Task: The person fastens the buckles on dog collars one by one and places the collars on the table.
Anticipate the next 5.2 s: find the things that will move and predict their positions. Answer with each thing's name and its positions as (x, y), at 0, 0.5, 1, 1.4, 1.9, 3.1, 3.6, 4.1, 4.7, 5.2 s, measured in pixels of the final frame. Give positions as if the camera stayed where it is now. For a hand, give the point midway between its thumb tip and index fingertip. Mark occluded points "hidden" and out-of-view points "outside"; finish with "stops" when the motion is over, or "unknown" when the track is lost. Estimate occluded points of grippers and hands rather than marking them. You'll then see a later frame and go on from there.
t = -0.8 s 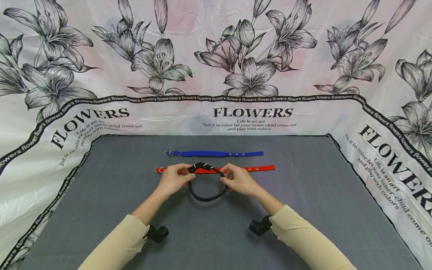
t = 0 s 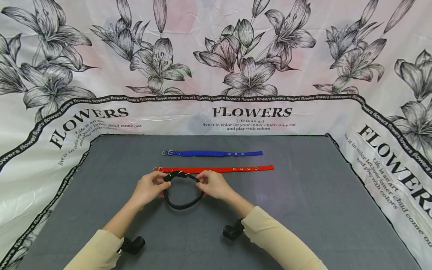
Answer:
black dog collar: (183, 207) (167, 213) (155, 216) (152, 218) (151, 218) (154, 218) stops
left hand: (174, 179) (159, 183) (148, 188) (143, 191) (142, 191) (161, 164) (179, 162) (189, 163) (186, 169) (182, 172)
right hand: (200, 182) (187, 186) (174, 190) (171, 191) (170, 191) (206, 169) (231, 163) (248, 165) (255, 168) (256, 170)

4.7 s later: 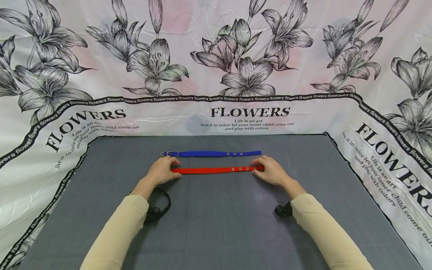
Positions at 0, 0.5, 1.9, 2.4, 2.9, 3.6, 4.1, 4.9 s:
red dog collar: (212, 170) (212, 171) (211, 167) (212, 165) (211, 164) (210, 160) (210, 167) (210, 182)
left hand: (185, 170) (181, 173) (177, 168) (174, 166) (170, 168) (166, 160) (169, 153) (174, 147)
right hand: (255, 167) (255, 169) (259, 167) (258, 163) (260, 163) (260, 160) (260, 152) (251, 148)

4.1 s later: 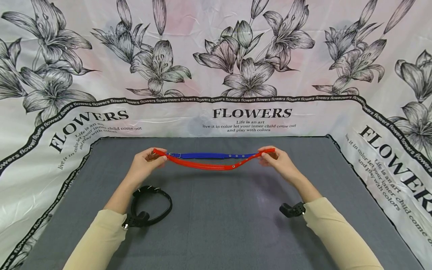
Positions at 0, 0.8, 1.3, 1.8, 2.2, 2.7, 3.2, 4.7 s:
red dog collar: (213, 167) (213, 182) (215, 194) (216, 203) (218, 208) stops
left hand: (171, 154) (176, 148) (184, 144) (199, 152) (206, 156) (212, 158) (215, 160) (217, 163)
right hand: (262, 153) (253, 149) (245, 151) (234, 158) (227, 164) (224, 166) stops

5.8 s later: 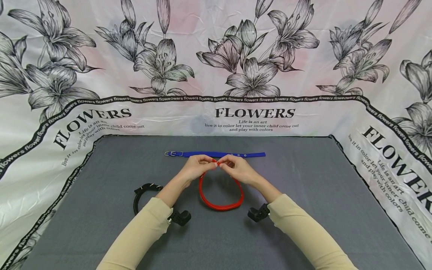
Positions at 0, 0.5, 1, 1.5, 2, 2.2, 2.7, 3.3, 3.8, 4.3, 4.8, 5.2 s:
left hand: (219, 163) (215, 158) (219, 162) (215, 157) (216, 157) (217, 158) (215, 156) (213, 156) (216, 158) (217, 162) (222, 165) (220, 161)

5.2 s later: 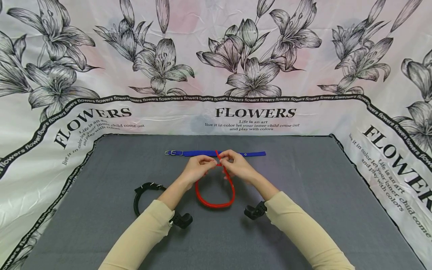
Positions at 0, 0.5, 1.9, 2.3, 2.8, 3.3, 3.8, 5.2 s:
right hand: (223, 158) (223, 160) (225, 169) stops

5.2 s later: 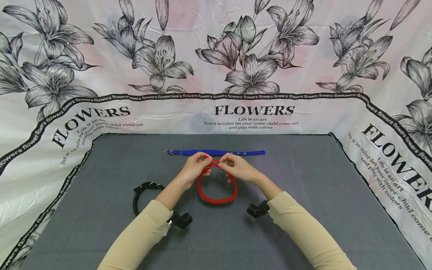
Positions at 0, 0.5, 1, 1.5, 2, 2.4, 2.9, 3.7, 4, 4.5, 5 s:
red dog collar: (217, 201) (217, 198) (217, 200) (214, 198) (213, 199) (213, 199) (213, 200) (215, 196) (215, 194) stops
left hand: (215, 158) (212, 154) (214, 156) (219, 162) (220, 162) (222, 164) (222, 164) (217, 165) (217, 163) (216, 160) (213, 157)

